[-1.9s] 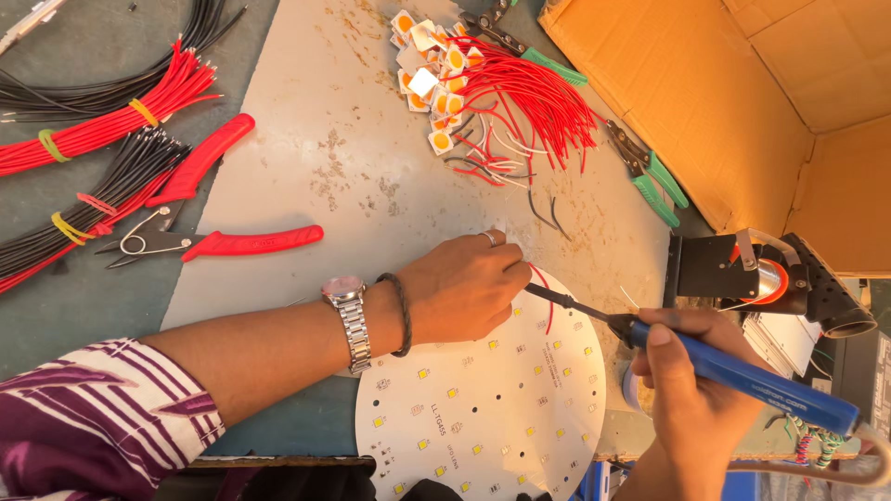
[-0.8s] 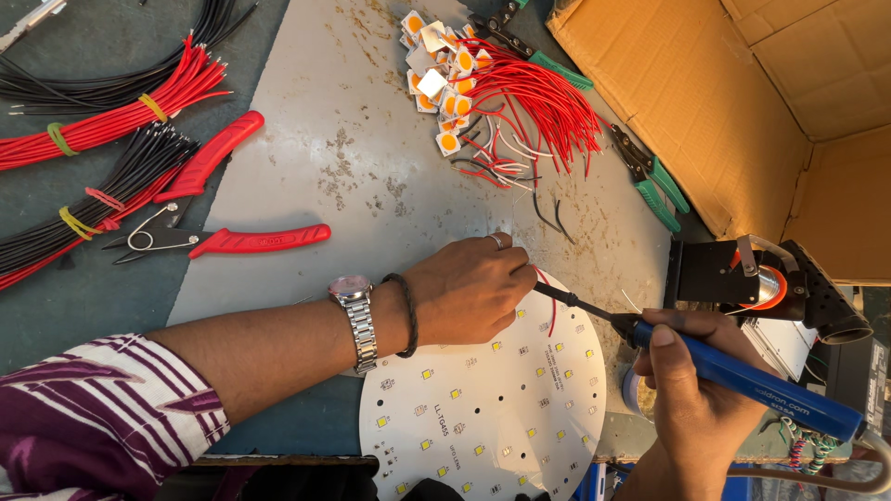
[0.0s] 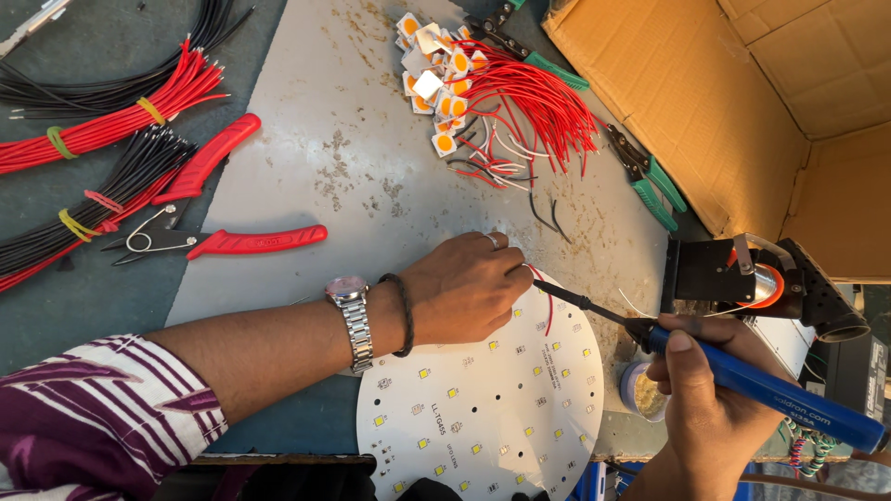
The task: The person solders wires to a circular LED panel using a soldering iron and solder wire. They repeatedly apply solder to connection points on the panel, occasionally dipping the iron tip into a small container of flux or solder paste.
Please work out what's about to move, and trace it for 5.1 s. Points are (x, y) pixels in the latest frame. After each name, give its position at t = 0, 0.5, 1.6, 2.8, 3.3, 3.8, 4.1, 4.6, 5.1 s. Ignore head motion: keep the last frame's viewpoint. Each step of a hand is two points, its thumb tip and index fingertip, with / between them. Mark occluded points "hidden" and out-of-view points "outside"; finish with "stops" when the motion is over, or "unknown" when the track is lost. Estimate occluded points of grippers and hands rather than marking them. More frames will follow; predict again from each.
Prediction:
blue soldering iron: (717, 365) (700, 377) (621, 264) (634, 366) (739, 418) (711, 381) (704, 367) stops
left hand: (502, 310)/(505, 290) (499, 307)/(495, 299) (473, 230)/(466, 225) (503, 300)/(487, 294) (519, 299)/(510, 295) (524, 313)/(519, 300) stops
right hand: (679, 333)/(675, 331) (678, 366)/(683, 334) (595, 274)/(620, 238) (597, 350)/(624, 328) (738, 419)/(722, 381) (675, 353)/(674, 338) (667, 340)/(667, 327) stops

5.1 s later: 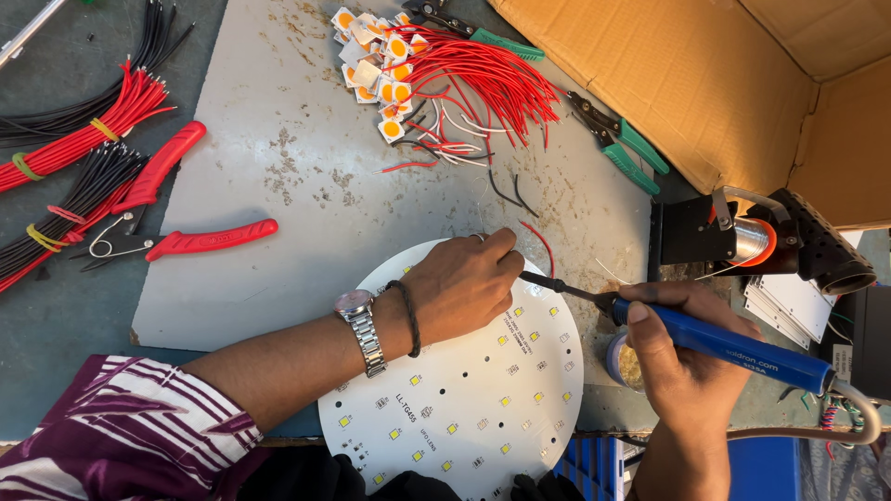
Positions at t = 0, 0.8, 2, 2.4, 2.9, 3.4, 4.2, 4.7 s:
blue soldering iron: (682, 328) (688, 332) (696, 328) (694, 335) (677, 334) (661, 351) (626, 333) (642, 334)
piece of solder wire: (482, 223) (483, 223) hidden hidden hidden (409, 233) (418, 225) (417, 224)
left hand: (501, 298)/(499, 277) (501, 301)/(498, 279) (505, 289)/(500, 275) (498, 261)/(485, 262) (443, 327)/(434, 316) (425, 315)/(419, 307) (431, 315)/(424, 308) (432, 315)/(428, 300)
right hand: (635, 304)/(637, 290) (641, 307)/(645, 293) (649, 302)/(651, 288) (651, 308)/(654, 297) (642, 311)/(641, 301) (621, 331)/(624, 318) (581, 311)/(583, 296) (597, 313)/(600, 300)

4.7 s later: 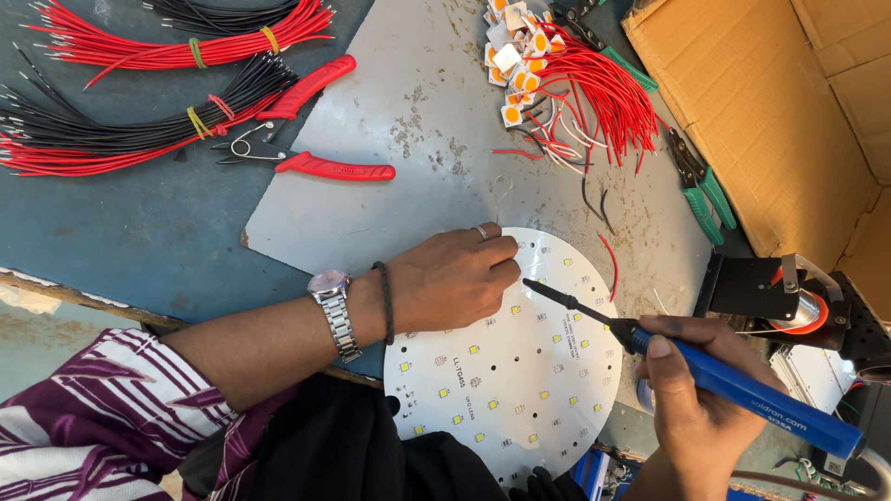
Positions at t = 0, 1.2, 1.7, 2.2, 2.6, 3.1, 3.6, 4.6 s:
blue soldering iron: (696, 366) (686, 358) (691, 359) (718, 382) (673, 387) (626, 379) stops
piece of solder wire: (500, 210) hidden hidden hidden (441, 232) (453, 222) stops
left hand: (490, 298)/(490, 283) (499, 286)/(496, 277) (498, 286)/(489, 279) (489, 225)/(482, 217) (450, 316)/(443, 309) (447, 307)/(444, 296) stops
right hand: (656, 336)/(659, 326) (654, 330)/(656, 316) (659, 332)/(661, 319) (700, 355)/(695, 346) (650, 364)/(649, 351) (591, 355)/(596, 335) (585, 353)/(590, 332) (585, 349)/(588, 329)

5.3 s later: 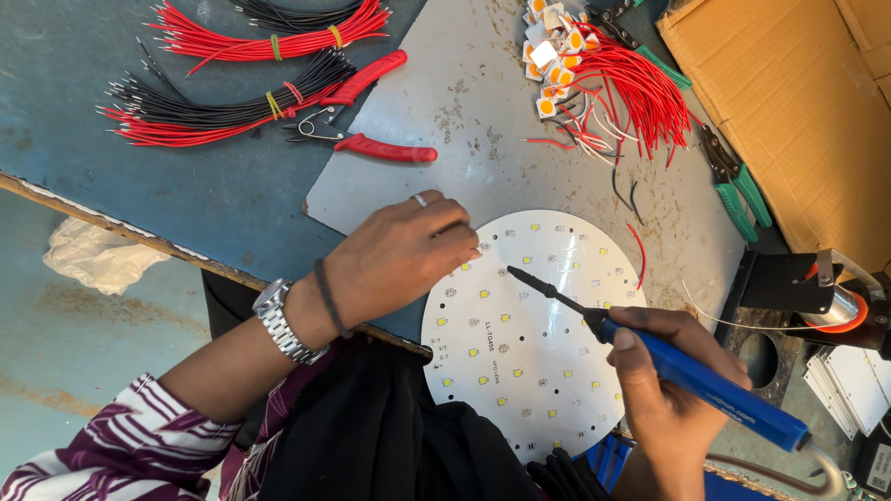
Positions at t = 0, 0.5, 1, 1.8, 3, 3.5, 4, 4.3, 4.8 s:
blue soldering iron: (661, 359) (676, 362) (599, 423) (619, 412) (725, 398) (748, 415) (706, 389) (699, 381) (718, 388)
piece of solder wire: (477, 248) (494, 318) (513, 398) (532, 397) (494, 327) (507, 304) stops
left hand: (468, 264)/(464, 250) (461, 311)/(457, 301) (521, 402)/(508, 404) (522, 410)/(524, 403) (473, 344)/(465, 332) (481, 326)/(472, 321) stops
right hand: (622, 325)/(628, 309) (637, 355)/(656, 322) (508, 418)/(574, 422) (541, 401)/(606, 403) (700, 397)/(737, 365) (737, 394)/(749, 387) (675, 364)/(673, 356) (666, 354)/(666, 348) (682, 359)/(681, 354)

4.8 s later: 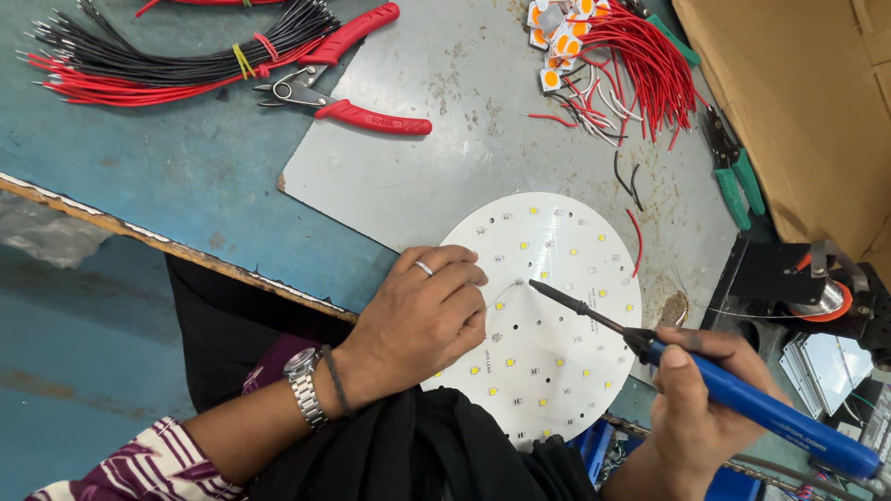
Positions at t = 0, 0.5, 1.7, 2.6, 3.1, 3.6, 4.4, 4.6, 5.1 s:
blue soldering iron: (710, 379) (693, 370) (693, 368) (695, 367) (737, 397) (695, 396) (650, 387) (648, 386) (660, 391)
piece of solder wire: (503, 291) (499, 293) (501, 295) (502, 291) (483, 303) (463, 316) stops
left hand: (480, 313)/(470, 308) (478, 314)/(471, 307) (482, 314)/(476, 305) (484, 310)/(476, 302) (477, 314)/(469, 308) (442, 328)/(432, 320) (442, 342)/(437, 322) (444, 339)/(437, 320) (447, 319)/(443, 306)
right hand: (675, 349)/(674, 344) (655, 339)/(658, 335) (657, 339)/(659, 337) (658, 337)/(659, 334) (705, 367)/(710, 361) (668, 370)/(668, 363) (613, 362)/(615, 353) (612, 360)/(615, 345) (619, 366)/(623, 356)

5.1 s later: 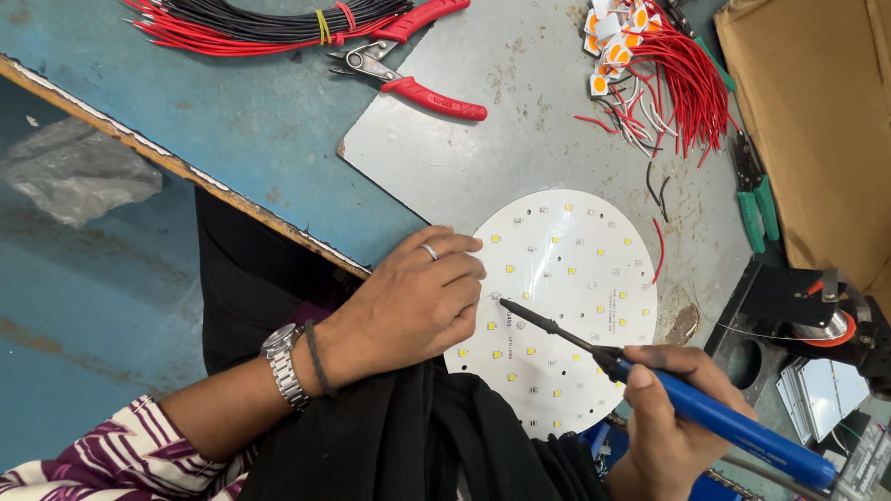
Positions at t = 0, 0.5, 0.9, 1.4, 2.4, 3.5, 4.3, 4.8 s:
blue soldering iron: (674, 392) (669, 388) (668, 385) (682, 394) (666, 388) (665, 385) (732, 425) (702, 441)
left hand: (475, 302)/(472, 289) (475, 313)/(469, 301) (476, 310)/(472, 298) (472, 305)/(469, 293) (475, 302)/(470, 292) (470, 305)/(466, 299) (483, 342)/(471, 336) (483, 332)/(489, 326)
right hand: (636, 365)/(639, 357) (633, 357)/(638, 350) (632, 353)/(638, 344) (645, 366)/(649, 359) (629, 358)/(636, 346) (623, 356)/(630, 344) (704, 396)/(699, 387) (679, 415)/(672, 405)

